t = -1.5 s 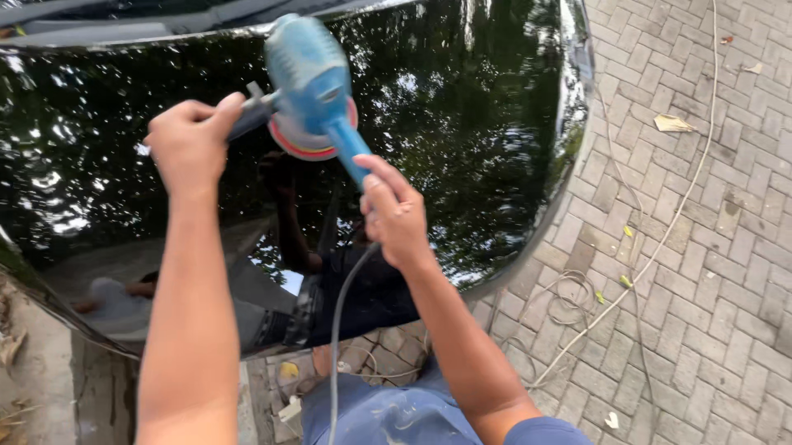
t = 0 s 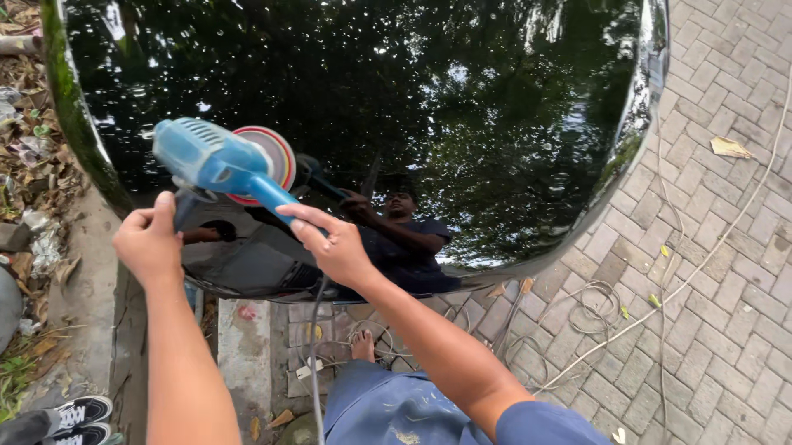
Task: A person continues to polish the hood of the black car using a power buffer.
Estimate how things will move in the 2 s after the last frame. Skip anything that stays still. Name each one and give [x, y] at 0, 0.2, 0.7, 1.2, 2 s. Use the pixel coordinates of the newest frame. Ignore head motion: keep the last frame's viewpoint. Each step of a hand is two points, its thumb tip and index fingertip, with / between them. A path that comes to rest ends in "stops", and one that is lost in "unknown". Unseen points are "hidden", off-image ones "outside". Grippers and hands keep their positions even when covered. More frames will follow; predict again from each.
blue power buffer: [229, 164] [321, 150] [499, 140] [624, 179] [224, 217]
left hand: [169, 202]/[173, 220] [253, 176]/[247, 189] [430, 143]/[411, 151] [579, 167]/[543, 167] [169, 257]/[178, 279]
right hand: [301, 229]/[288, 215] [380, 227]/[370, 210] [534, 229]/[529, 210] [631, 267]/[631, 249] [296, 279]/[283, 267]

